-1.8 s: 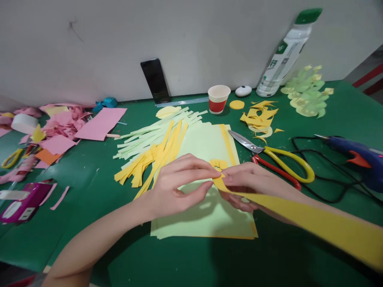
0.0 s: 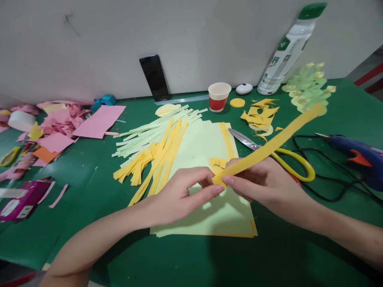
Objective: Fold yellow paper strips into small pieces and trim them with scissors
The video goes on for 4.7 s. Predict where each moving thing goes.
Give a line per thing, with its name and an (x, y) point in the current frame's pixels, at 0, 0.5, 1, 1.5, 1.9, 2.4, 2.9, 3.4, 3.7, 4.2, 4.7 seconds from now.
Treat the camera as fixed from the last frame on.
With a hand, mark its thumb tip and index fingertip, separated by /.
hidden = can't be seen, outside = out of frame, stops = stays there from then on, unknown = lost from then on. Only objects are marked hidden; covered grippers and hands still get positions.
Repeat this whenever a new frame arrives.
yellow paper strip: (266, 150) (262, 152) (223, 151) (228, 135) (295, 163) (206, 144) (188, 164) (176, 168) (263, 227) (226, 159) (228, 141)
left hand: (220, 182)/(216, 195) (218, 183)/(214, 210) (214, 181)/(209, 201) (212, 181)/(229, 182) (212, 175)/(219, 177) (219, 179)/(215, 188) (216, 182)/(219, 186) (214, 177)/(217, 177) (209, 175)/(225, 176) (213, 171)/(215, 173) (218, 177)/(218, 177)
right hand: (217, 183)/(224, 195) (214, 186)/(215, 205) (213, 185)/(224, 201) (220, 184)/(228, 196) (216, 181)/(220, 192) (224, 187)/(250, 200) (222, 184)/(242, 200) (218, 179)/(228, 201) (217, 174)/(234, 189) (215, 175)/(225, 187) (219, 180)/(237, 197)

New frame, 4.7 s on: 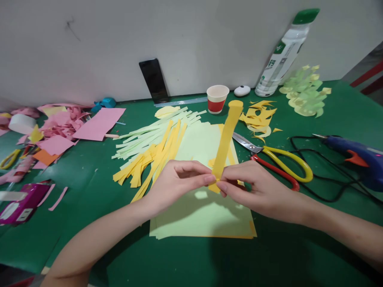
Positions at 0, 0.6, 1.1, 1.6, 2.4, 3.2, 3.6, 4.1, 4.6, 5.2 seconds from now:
yellow paper strip: (225, 143) (217, 146) (266, 219) (245, 197) (198, 168) (253, 215) (230, 156) (236, 200) (232, 197) (211, 180)
left hand: (216, 178)/(216, 178) (213, 178)/(212, 180) (214, 183)/(222, 184) (212, 180)/(219, 174) (216, 184)/(218, 185) (217, 188)/(224, 186) (213, 178)/(214, 177) (218, 185)/(224, 183) (215, 185)/(225, 180) (218, 186)/(223, 192)
right hand: (217, 182)/(234, 198) (217, 183)/(240, 194) (218, 181)/(237, 195) (218, 177)/(217, 188) (218, 185)/(245, 200) (216, 182)/(239, 201) (214, 182)/(226, 199) (217, 183)/(239, 198) (217, 179)/(231, 196) (219, 189)/(255, 198)

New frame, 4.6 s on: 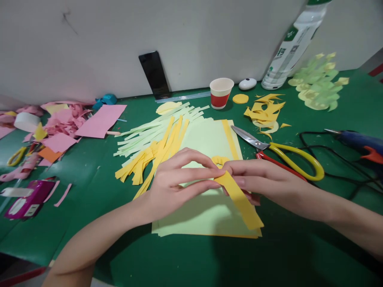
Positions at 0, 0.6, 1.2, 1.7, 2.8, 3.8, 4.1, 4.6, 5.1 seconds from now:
yellow paper strip: (238, 198) (215, 179) (223, 184) (230, 200) (232, 204) (224, 192) (224, 186) (224, 185) (235, 191)
red and yellow handled scissors: (274, 152) (274, 152) (274, 152) (274, 152) (274, 152) (274, 152) (274, 152) (272, 153) (287, 183)
left hand: (219, 185)/(230, 180) (222, 186)/(228, 192) (214, 182)/(222, 183) (217, 191)/(224, 191) (229, 200)/(227, 199) (225, 195)/(220, 220) (226, 189)/(216, 210) (226, 189)/(215, 208) (238, 190)/(231, 211)
right hand: (221, 178)/(236, 196) (224, 189)/(263, 199) (220, 187)/(248, 203) (222, 184)/(248, 207) (228, 212)/(262, 210) (226, 190)/(242, 205) (231, 173)/(247, 188) (282, 166)/(273, 147) unknown

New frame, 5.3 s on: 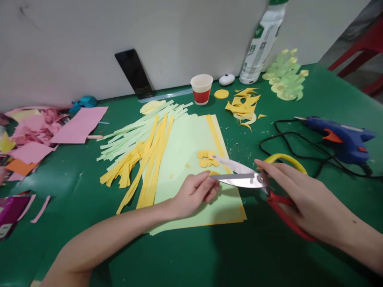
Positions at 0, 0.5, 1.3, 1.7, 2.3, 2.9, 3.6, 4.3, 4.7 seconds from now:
red and yellow handled scissors: (269, 184) (256, 188) (255, 187) (255, 186) (269, 166) (259, 154) stops
left hand: (215, 176)/(212, 197) (215, 182)/(208, 198) (211, 185)/(208, 196) (213, 184)/(213, 196) (218, 178)/(213, 197) (212, 170)/(203, 194) (213, 179)/(198, 189) (208, 177)/(208, 177) (208, 179)/(206, 179)
right hand: (274, 188)/(253, 162) (266, 193)/(245, 166) (266, 193)/(248, 166) (265, 193)/(249, 167) (272, 176)/(267, 155) (245, 165)/(241, 158) (206, 186)/(202, 179) (213, 176)/(202, 172) (212, 178)/(197, 173)

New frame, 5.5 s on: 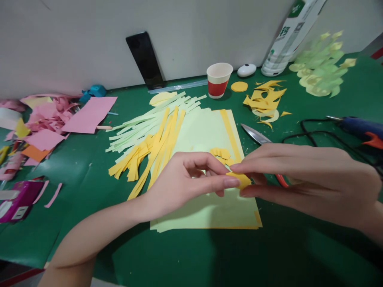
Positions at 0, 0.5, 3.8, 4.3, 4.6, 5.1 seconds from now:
yellow paper strip: (239, 180) (238, 181) (220, 174) (220, 174) (220, 174) hidden
yellow paper strip: hidden hidden (167, 161) (166, 161) (165, 163) (226, 189)
left hand: (242, 186)/(229, 188) (241, 179)/(219, 201) (174, 135)/(170, 133) (173, 134)/(170, 135) (182, 126)/(178, 131) (241, 179)/(228, 186)

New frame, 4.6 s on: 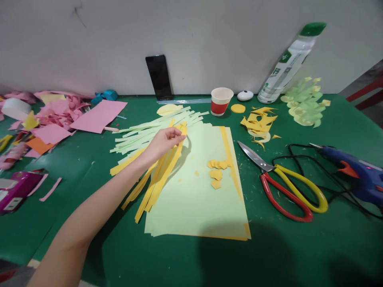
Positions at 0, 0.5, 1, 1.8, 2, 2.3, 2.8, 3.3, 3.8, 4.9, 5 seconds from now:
yellow paper strip: (168, 168) (221, 196) (227, 218) (207, 192) (217, 178) (216, 172) (204, 176) (212, 180) (217, 176) (231, 208) (230, 208)
left hand: (186, 137)/(182, 141) (234, 187)/(222, 193) (217, 162)/(217, 163) (223, 174)/(229, 176) (226, 176)/(228, 175) (219, 171)/(221, 172) (220, 167)/(214, 173) (225, 179)/(219, 187) (219, 183)/(222, 199) (225, 179)/(228, 178) (222, 174)/(225, 175)

